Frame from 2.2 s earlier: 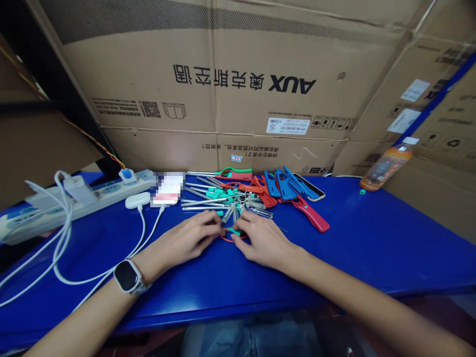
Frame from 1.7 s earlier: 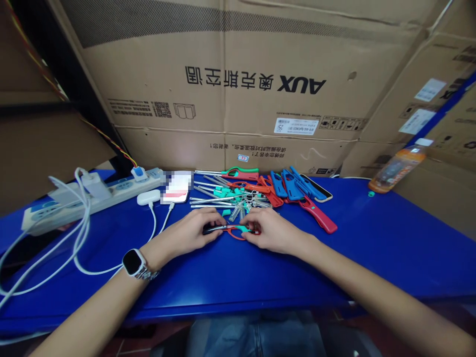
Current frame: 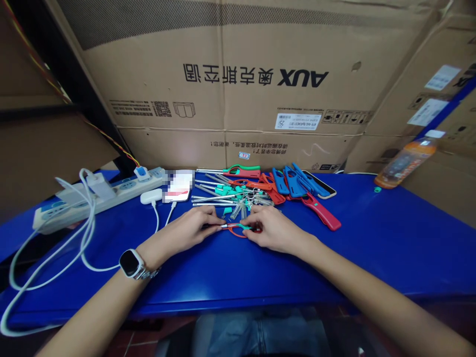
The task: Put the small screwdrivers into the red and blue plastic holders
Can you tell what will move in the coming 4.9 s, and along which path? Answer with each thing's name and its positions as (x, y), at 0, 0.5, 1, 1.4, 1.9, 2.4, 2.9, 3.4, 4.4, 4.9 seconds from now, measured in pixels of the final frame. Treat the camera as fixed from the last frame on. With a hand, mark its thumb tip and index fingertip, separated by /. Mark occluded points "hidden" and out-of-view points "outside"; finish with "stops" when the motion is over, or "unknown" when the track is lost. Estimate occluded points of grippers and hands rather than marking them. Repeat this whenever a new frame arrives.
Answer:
orange lighter body with metal nozzle and green trigger: (237, 230) (237, 231) (238, 230) (240, 230) (250, 229) (244, 229) (244, 229) (244, 229) (240, 232) (239, 233)
orange lighter cover shell: (254, 184) (254, 184) (254, 184) (254, 184) (254, 184) (256, 184) (252, 181) (254, 205) (250, 228) (248, 229)
left hand: (223, 227)/(229, 228) (227, 229)/(225, 232) (230, 228)/(228, 231) (230, 228)/(228, 232) (246, 233)/(243, 224) (246, 201)/(243, 204) (234, 193)/(240, 181) (232, 210)/(236, 203) (223, 231)/(223, 229) (222, 233)/(219, 232)
right hand: (245, 232)/(239, 229) (245, 232)/(241, 231) (245, 232)/(241, 232) (250, 221)/(242, 213) (277, 211)/(274, 210) (261, 189)/(258, 184) (259, 187)/(255, 184) (261, 210)/(257, 201) (257, 235)/(254, 224) (257, 234)/(256, 225)

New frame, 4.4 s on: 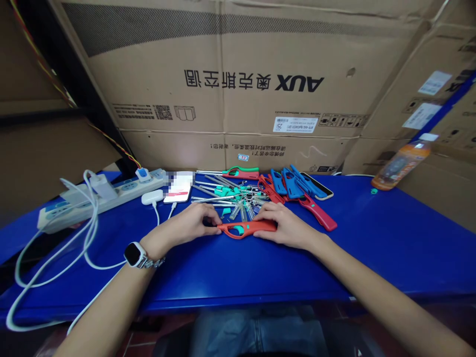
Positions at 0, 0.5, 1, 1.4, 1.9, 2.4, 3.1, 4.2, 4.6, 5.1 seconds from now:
left hand: (222, 231)/(222, 229) (221, 232)/(218, 232) (223, 232)/(221, 231) (226, 231)/(222, 231) (225, 234)/(221, 230) (226, 225)/(223, 226) (234, 227)/(232, 229) (233, 227)/(236, 227) (231, 221)/(234, 220) (245, 240)/(249, 223)
right hand: (255, 235)/(252, 224) (255, 234)/(254, 225) (255, 232)/(254, 224) (256, 234)/(255, 225) (259, 238)/(262, 228) (253, 233)/(254, 226) (251, 235)/(247, 226) (251, 234)/(252, 232) (251, 228)/(260, 232) (257, 211)/(254, 222)

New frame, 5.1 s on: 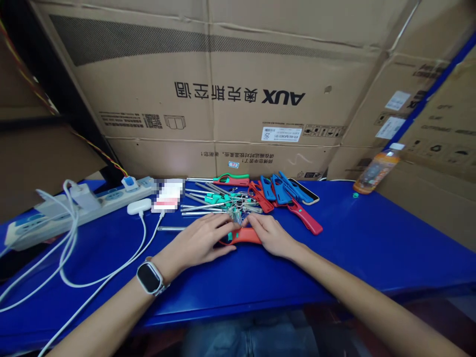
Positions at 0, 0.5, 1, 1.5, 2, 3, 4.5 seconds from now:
orange lighter body with metal nozzle and green trigger: (233, 237) (235, 235) (229, 241) (220, 244) (220, 244) (222, 243) (231, 233)
orange lighter cover shell: (242, 235) (243, 233) (238, 239) (229, 242) (229, 242) (231, 240) (238, 231)
small purple-handled screwdriver: hidden hidden (253, 215) (249, 193) (228, 202) (258, 197) (264, 197)
left hand: (235, 248)/(239, 231) (229, 237)/(233, 234) (225, 234)/(228, 240) (214, 230)/(215, 225) (200, 221)/(205, 220) (230, 223)/(230, 228) (244, 236)/(246, 232)
right hand: (248, 218)/(244, 229) (254, 215)/(255, 222) (252, 217)/(258, 220) (241, 193)/(247, 193) (219, 205)/(223, 205) (252, 194)/(256, 197) (256, 194)/(261, 199)

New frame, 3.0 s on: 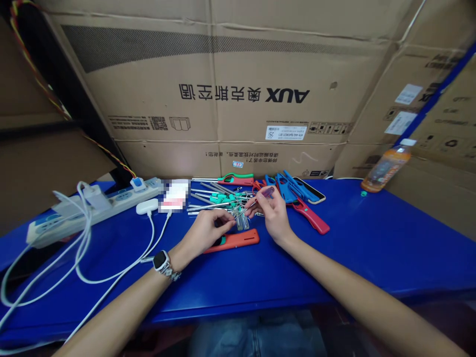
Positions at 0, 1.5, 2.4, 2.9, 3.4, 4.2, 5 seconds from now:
orange lighter body with metal nozzle and green trigger: (228, 242) (236, 232) (233, 233) (225, 235) stops
orange lighter cover shell: (237, 239) (243, 230) (240, 231) (234, 233) stops
small purple-handled screwdriver: (263, 196) (269, 196) (258, 200) (254, 200) (253, 200) (252, 199) (257, 202)
left hand: (235, 222)/(234, 227) (249, 235)/(251, 231) (250, 236)/(246, 230) (249, 207)/(248, 197) (256, 189)/(256, 191) (258, 190)/(258, 188) (265, 191)/(257, 194)
right hand: (256, 193)/(260, 196) (261, 193)/(265, 198) (249, 202)/(253, 204) (244, 205)/(247, 205) (251, 200)/(245, 201) (247, 204)/(250, 208) (245, 204)/(253, 204)

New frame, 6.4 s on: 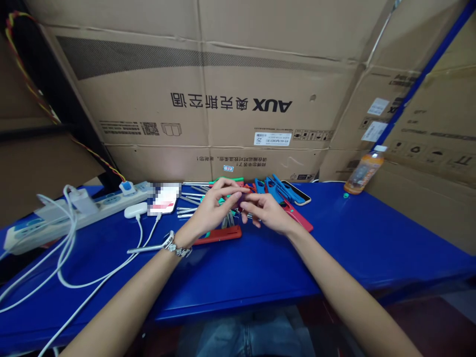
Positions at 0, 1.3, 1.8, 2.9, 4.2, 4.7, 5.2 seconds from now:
orange lighter body with metal nozzle and green trigger: (213, 236) (222, 236) (222, 235) (222, 235) (223, 185) (226, 186) (231, 187)
orange lighter cover shell: (221, 234) (228, 234) (229, 234) (230, 234) (229, 185) (231, 186) (235, 187)
small purple-handled screwdriver: (241, 201) (239, 206) (249, 203) (253, 230) stops
left hand: (243, 194)/(250, 194) (238, 239)/(236, 235) (240, 239)/(235, 235) (219, 240)/(221, 232) (211, 185)/(214, 185) (213, 187)/(214, 184) (229, 192)/(229, 192)
right hand: (238, 206)/(235, 206) (239, 200)/(233, 195) (238, 196)/(252, 197) (246, 222)/(248, 221) (235, 189)/(234, 181) (237, 190)/(236, 181) (249, 193)/(257, 196)

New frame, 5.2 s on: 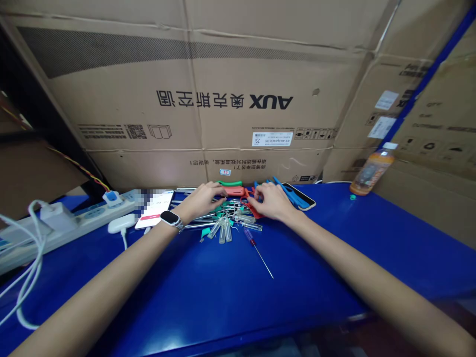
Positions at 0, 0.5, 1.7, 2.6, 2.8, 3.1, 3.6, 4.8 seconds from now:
red lighter half shell: (254, 206) (258, 205) (223, 254) stops
metal nozzle tube with green fitting: hidden hidden hidden hidden hidden (216, 198) (216, 198) (216, 217)
left hand: (226, 199)/(226, 199) (234, 211)/(234, 207) (204, 218)/(205, 219) (215, 201)/(221, 203) (217, 197)/(219, 199) (210, 200)/(216, 200) (215, 200)/(217, 199) (212, 226)/(217, 216)
right hand: (249, 199)/(257, 202) (259, 213)/(271, 216) (229, 225)/(236, 228) (239, 222)/(241, 224) (237, 219)/(242, 222) (240, 215)/(242, 220) (240, 213)/(242, 219) (222, 223)/(221, 229)

